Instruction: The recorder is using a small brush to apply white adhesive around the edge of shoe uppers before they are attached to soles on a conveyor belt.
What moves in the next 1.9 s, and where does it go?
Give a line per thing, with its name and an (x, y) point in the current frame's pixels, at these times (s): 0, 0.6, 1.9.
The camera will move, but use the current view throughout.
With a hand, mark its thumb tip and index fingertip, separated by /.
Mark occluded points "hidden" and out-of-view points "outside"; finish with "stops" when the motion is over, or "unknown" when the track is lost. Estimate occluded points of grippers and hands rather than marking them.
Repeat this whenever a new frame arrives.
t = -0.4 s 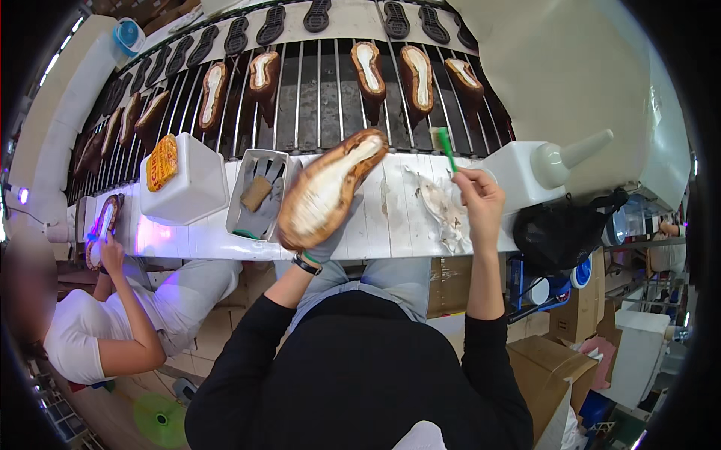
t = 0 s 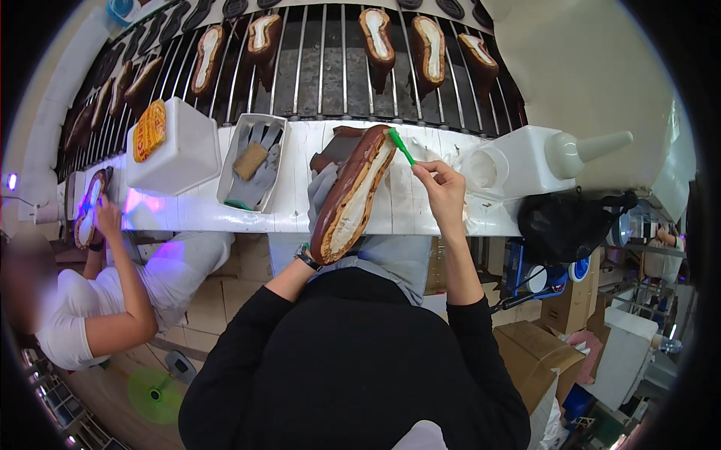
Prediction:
small green brush: (403, 148) (349, 263) (394, 243)
left hand: (359, 212)/(342, 181) (351, 209)/(341, 173) (348, 245)/(354, 176)
right hand: (414, 168)/(414, 168) (374, 261)/(374, 252) (404, 251)/(404, 244)

